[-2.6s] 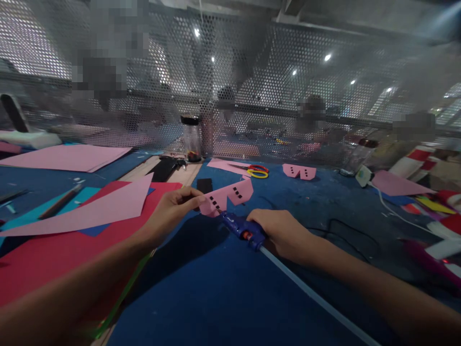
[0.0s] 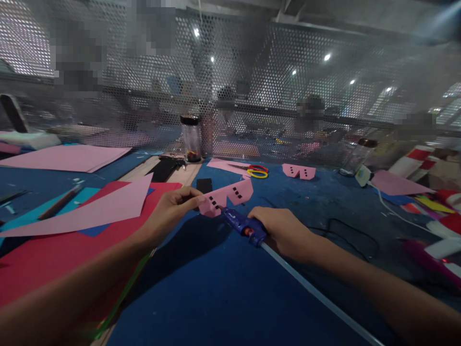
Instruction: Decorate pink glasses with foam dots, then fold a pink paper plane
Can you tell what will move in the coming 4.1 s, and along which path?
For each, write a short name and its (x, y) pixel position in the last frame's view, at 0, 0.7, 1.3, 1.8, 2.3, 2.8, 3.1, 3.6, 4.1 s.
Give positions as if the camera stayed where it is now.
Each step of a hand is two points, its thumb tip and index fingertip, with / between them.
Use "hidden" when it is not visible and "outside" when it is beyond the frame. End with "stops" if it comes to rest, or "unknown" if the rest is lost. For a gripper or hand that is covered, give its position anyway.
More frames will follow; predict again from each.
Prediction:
pink paper glasses with black dots: (225, 195) (226, 195) (222, 192) (221, 189) (222, 191) (229, 201) (238, 216) (238, 220) (239, 222)
blue hot glue gun: (245, 226) (243, 229) (255, 206) (285, 197) (284, 201) (289, 204) stops
left hand: (206, 197)/(206, 205) (206, 196)/(206, 205) (203, 194)/(203, 200) (202, 192)/(202, 197) (203, 194)/(203, 199) (207, 201)/(206, 208) (212, 214)/(215, 216) (216, 215)/(218, 219) (214, 210)/(220, 211)
right hand: (259, 234)/(251, 228) (255, 236)/(248, 231) (264, 220)/(256, 212) (289, 206)/(290, 197) (287, 209)/(289, 200) (288, 197)/(284, 189) (277, 209)/(269, 196) (272, 220)/(267, 214) (268, 220)/(267, 221)

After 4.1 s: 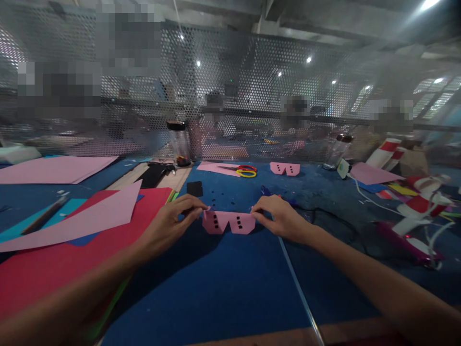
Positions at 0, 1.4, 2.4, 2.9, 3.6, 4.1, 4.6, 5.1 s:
pink paper glasses with black dots: (228, 220) (253, 164) (283, 166) stops
left hand: (202, 210)/(209, 210) (197, 204)/(198, 203) (196, 209)/(196, 207) (198, 206)/(198, 208) stops
right hand: (254, 215)/(253, 216) (282, 168)/(280, 170) (295, 161)/(296, 157) (297, 164)/(298, 161) (300, 163)/(298, 161) (290, 168)/(291, 164) unknown

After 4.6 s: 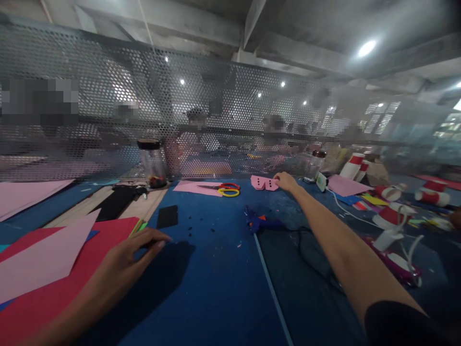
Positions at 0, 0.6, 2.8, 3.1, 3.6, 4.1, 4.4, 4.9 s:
triangular pink paper sheet: (43, 258) (43, 258) outside (153, 231) (196, 237) (195, 194) (210, 290) (212, 278)
left hand: (169, 244)/(170, 243) (165, 241)/(171, 242) (4, 231)/outside (143, 225)/(149, 208) (186, 236)/(191, 230) unknown

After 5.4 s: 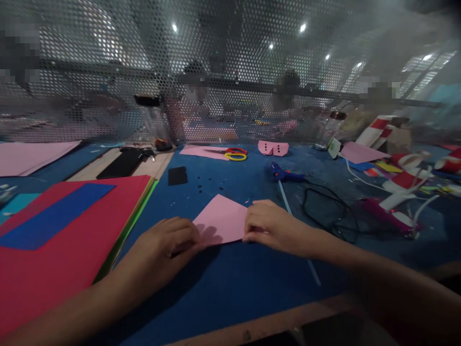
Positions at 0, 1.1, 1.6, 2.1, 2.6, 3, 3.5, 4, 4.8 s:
right hand: (245, 241)/(249, 239) (244, 239)/(251, 236) (246, 236)/(253, 236) (246, 236)/(253, 236) (245, 236)/(252, 236) (245, 236)/(252, 236) (245, 232)/(252, 232) stops

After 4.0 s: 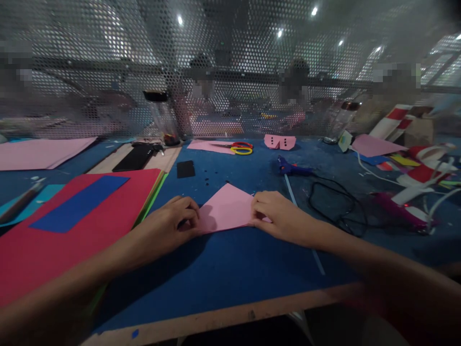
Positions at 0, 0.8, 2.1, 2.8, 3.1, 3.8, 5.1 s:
left hand: (205, 227)/(196, 231) (200, 231)/(193, 231) (190, 232)/(188, 234) (202, 234)/(200, 230) (222, 227)/(219, 229) (224, 223)/(217, 230) (224, 222)/(214, 229)

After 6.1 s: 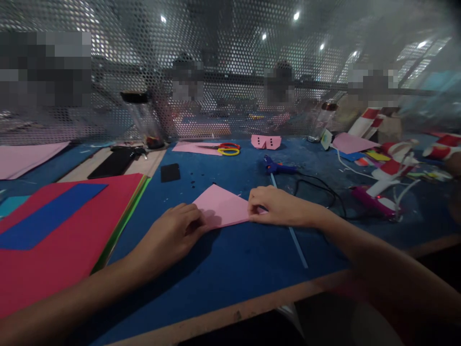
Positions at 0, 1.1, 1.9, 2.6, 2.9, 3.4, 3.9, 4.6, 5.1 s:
left hand: (211, 223)/(200, 232) (209, 223)/(200, 232) (209, 223)/(199, 232) (208, 223)/(198, 232) (207, 223)/(198, 232) (208, 223)/(199, 232) (206, 225)/(200, 232) (210, 226)/(223, 225) (210, 228)/(224, 229)
right hand: (252, 217)/(255, 220) (260, 218)/(262, 216) (272, 216)/(274, 214) (273, 197)/(274, 198) (241, 224)/(239, 218) (231, 224)/(235, 223) (233, 222)/(237, 221) (233, 221)/(236, 221) (237, 220)/(239, 220)

